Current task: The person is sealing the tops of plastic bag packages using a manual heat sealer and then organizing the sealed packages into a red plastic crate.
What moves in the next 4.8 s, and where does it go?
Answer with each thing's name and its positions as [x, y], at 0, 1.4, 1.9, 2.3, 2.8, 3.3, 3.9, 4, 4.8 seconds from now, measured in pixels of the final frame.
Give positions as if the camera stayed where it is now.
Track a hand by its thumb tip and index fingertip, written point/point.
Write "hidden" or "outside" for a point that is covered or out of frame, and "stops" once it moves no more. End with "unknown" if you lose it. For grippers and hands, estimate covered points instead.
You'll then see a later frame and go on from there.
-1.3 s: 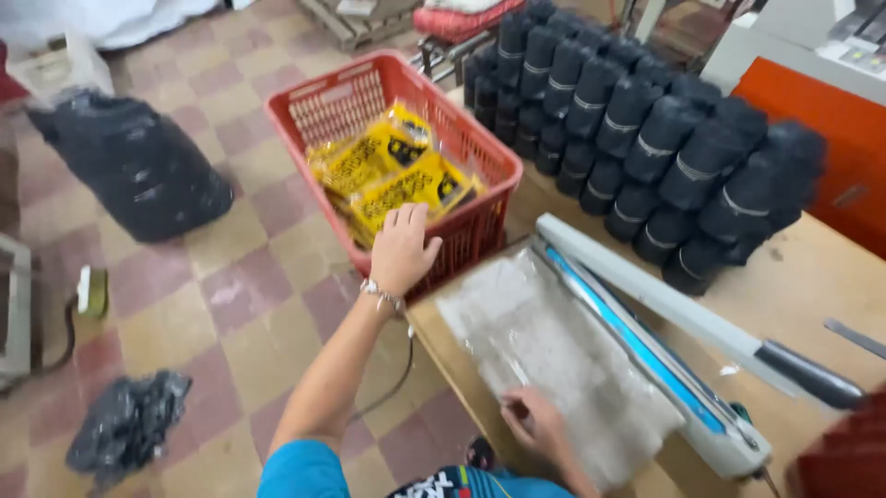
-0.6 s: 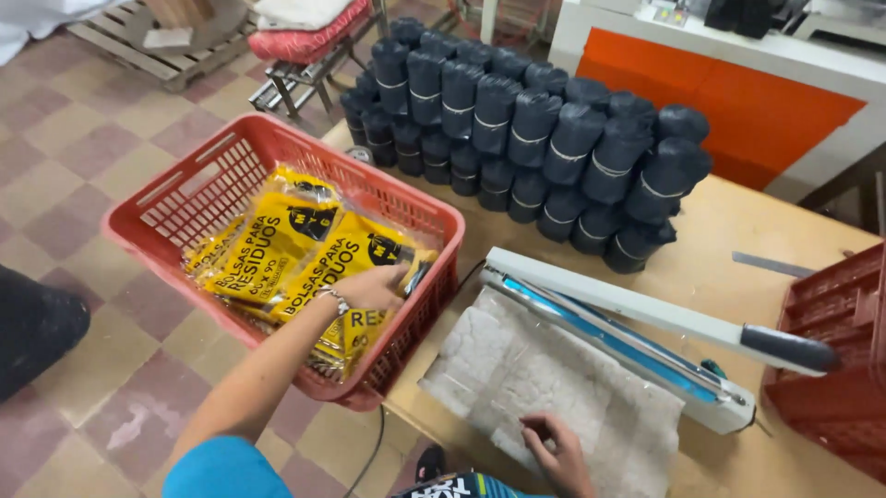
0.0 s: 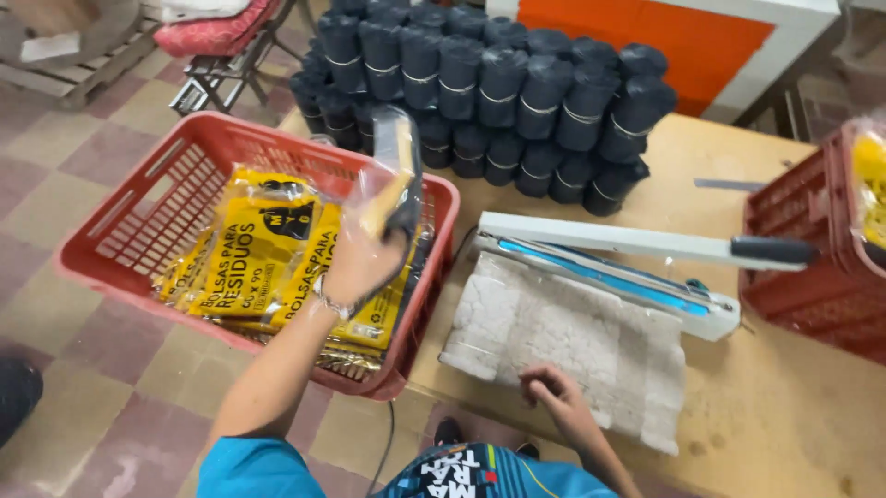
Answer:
yellow trash bag package: [388, 194] [690, 380] [590, 361] [568, 357] [579, 343] [570, 346] [580, 337] stops
heat sealer lever arm: [644, 241] [644, 241] [644, 241] [644, 241] [644, 241] [610, 262] [612, 268] [612, 268] [605, 262]
left hand: [386, 226]/[411, 179] [671, 353]/[660, 351] [542, 295]/[538, 296] [528, 274]/[523, 275] [528, 264]/[523, 268] [527, 264]/[521, 267] [460, 268]/[461, 267] [412, 245]/[406, 248] [330, 248]/[313, 242]
right hand: [531, 383]/[522, 379] [857, 435]/[780, 341] [668, 329]/[676, 328] [654, 301]/[650, 306] [650, 268]/[658, 271] [618, 238]/[631, 252] [614, 242]/[627, 262] [614, 242]/[626, 262] [612, 236]/[627, 254]

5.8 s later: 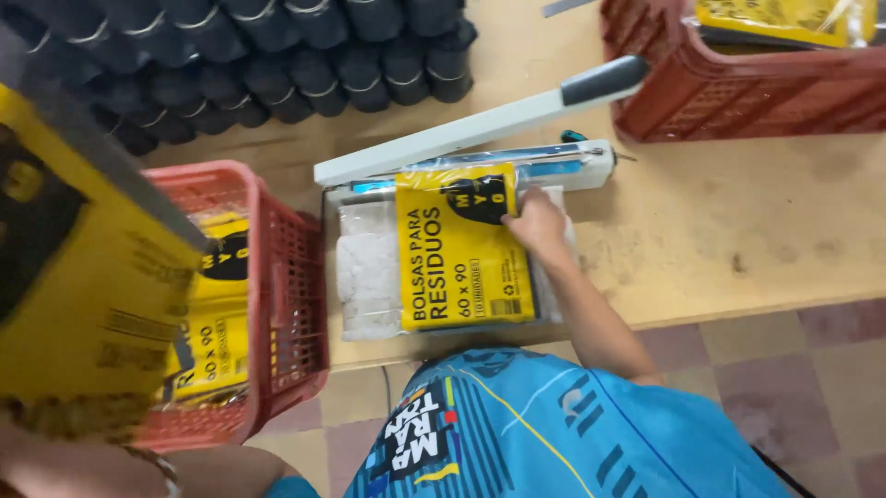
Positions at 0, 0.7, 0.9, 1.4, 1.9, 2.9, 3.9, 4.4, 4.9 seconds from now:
yellow trash bag package: [465, 249] [592, 240] [640, 240] [635, 232] stops
yellow trash bag package: [253, 285] [432, 299] [440, 297] [464, 257] [459, 239] stops
yellow trash bag package: [81, 316] [81, 316] [81, 316] [81, 316] [81, 316] [81, 316] [91, 313] [120, 295] [202, 294]
heat sealer lever arm: [482, 125] [482, 125] [482, 125] [482, 125] [482, 125] [442, 148] [455, 142] [454, 143] [455, 108]
right hand: [504, 214]/[520, 204] [660, 237]/[662, 224] [668, 223]/[692, 204] [511, 190]/[519, 192] [509, 153]/[518, 159] [449, 115]/[471, 125] [444, 113]/[473, 132] [451, 117]/[475, 127] [461, 152]/[473, 142]

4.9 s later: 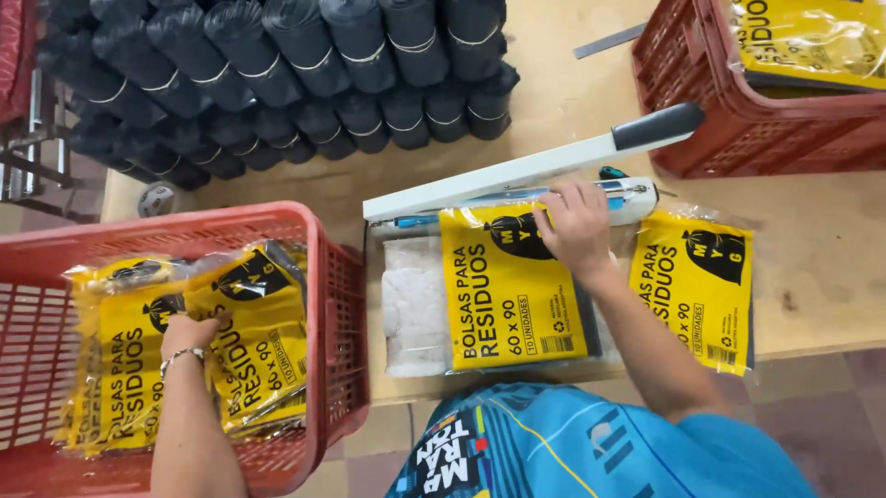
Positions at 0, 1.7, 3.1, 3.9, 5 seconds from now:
yellow trash bag package: [516, 284] [714, 277] stops
yellow trash bag package: [256, 332] [508, 317] [516, 279] stops
heat sealer lever arm: [533, 166] [533, 166] [533, 166] [506, 187] [520, 192]
left hand: [228, 320]/[192, 328] [475, 325]/[419, 290] [439, 220]/[433, 220] [447, 253]/[431, 248] [208, 341]/[209, 344]
right hand: [533, 206]/[546, 197] [632, 339]/[614, 288] [537, 169]/[549, 173] [517, 164]/[529, 170] [521, 169]/[538, 175]

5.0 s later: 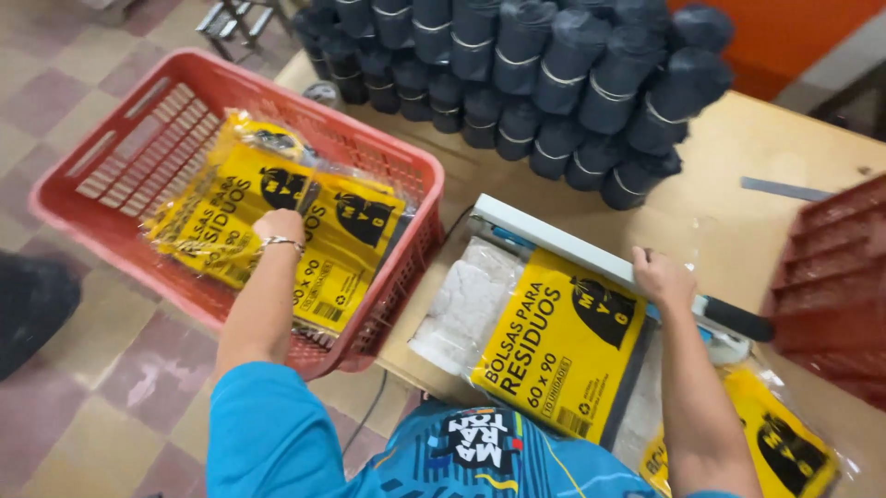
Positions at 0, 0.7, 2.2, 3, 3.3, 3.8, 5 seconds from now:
yellow trash bag package: [568, 343] [560, 337] [744, 454] [755, 454] stops
yellow trash bag package: [339, 249] [341, 236] hidden [566, 360] [549, 347] [556, 338] [552, 337]
heat sealer lever arm: [616, 267] [633, 242] [633, 242] [633, 242] [633, 242] [633, 242] [599, 255]
left hand: [290, 225]/[288, 228] [330, 217]/[299, 208] unknown
right hand: [633, 248]/[641, 262] [623, 304]/[654, 300] [723, 397]/[745, 392] [648, 349]/[655, 351] [650, 307]/[644, 314] [654, 295]/[660, 303] [627, 240]/[635, 255]

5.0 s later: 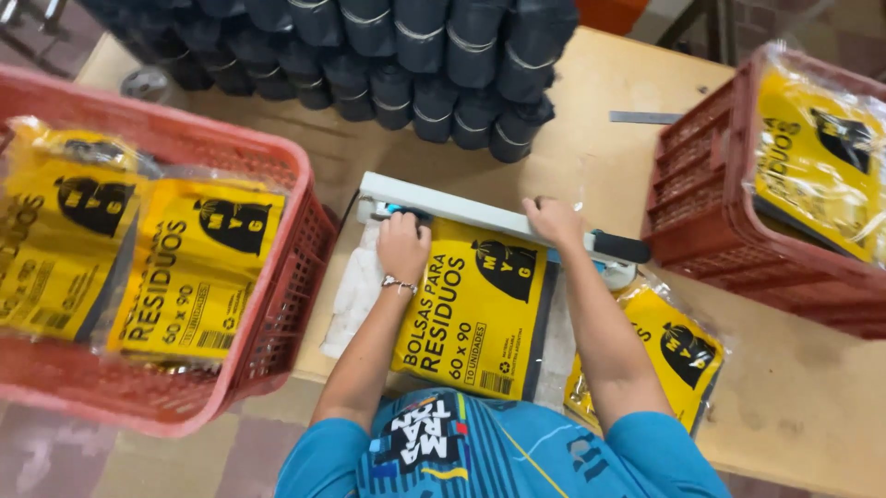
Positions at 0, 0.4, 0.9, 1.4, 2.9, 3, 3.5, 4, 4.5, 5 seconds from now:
yellow trash bag package: [473, 307] [663, 364] stops
yellow trash bag package: [198, 270] [198, 270] [210, 267] [205, 267] hidden [284, 249] [492, 324] [481, 314] [490, 303] [487, 309]
heat sealer lever arm: [501, 217] [511, 220] [510, 217] [523, 210] [555, 202] [555, 202] [555, 202] [555, 202] [555, 202] [534, 208]
left hand: [421, 228]/[415, 229] [438, 272]/[429, 260] [181, 234]/[152, 232] [158, 244]/[141, 252] unknown
right hand: [522, 198]/[534, 210] [530, 202]/[537, 207] [528, 199]/[533, 205] [538, 188]/[543, 195] [616, 341]/[656, 309] [573, 373]/[618, 294] [539, 320]/[549, 314] [560, 251]/[561, 252] [564, 239]/[573, 245] [536, 183]/[555, 197]

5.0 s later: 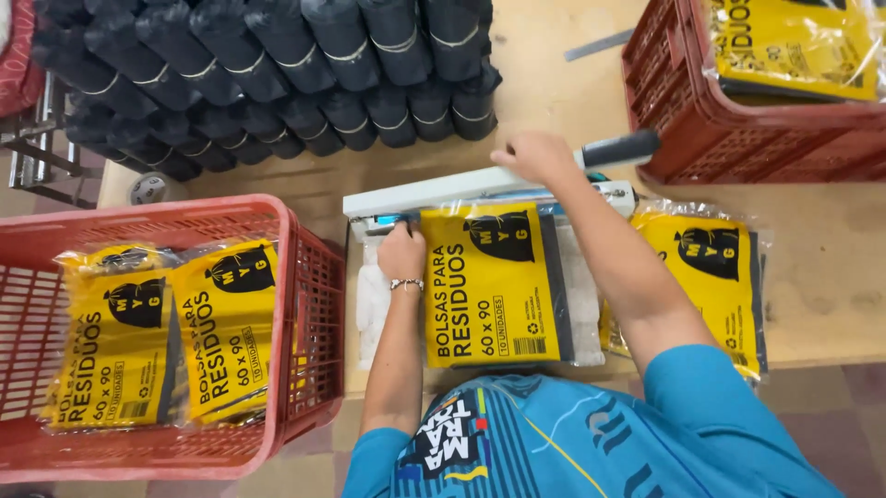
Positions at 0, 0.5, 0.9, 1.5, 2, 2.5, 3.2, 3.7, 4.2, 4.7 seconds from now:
yellow trash bag package: [494, 286] [490, 282] [483, 277] [483, 277] [483, 277] [478, 277] [675, 280] [697, 285] stops
yellow trash bag package: [228, 329] [228, 329] [228, 329] [233, 315] [237, 321] [228, 321] [220, 319] [337, 306] [498, 288] [492, 285]
left hand: [415, 224]/[412, 233] [418, 235]/[411, 240] [317, 296]/[314, 293] [210, 306]/[184, 322] [208, 305]/[164, 322] [186, 327]/[187, 340] [212, 308]/[195, 311] [81, 329]/[65, 322] [452, 293]/[435, 274] [420, 229]/[418, 232]
right hand: [489, 153]/[515, 160] [495, 163]/[513, 172] [492, 164]/[516, 176] [491, 160]/[512, 174] [487, 169]/[498, 171] [514, 258]/[521, 253] [728, 280]/[762, 266] [590, 260]/[593, 239] [542, 285]/[547, 268] [548, 210]/[550, 212]

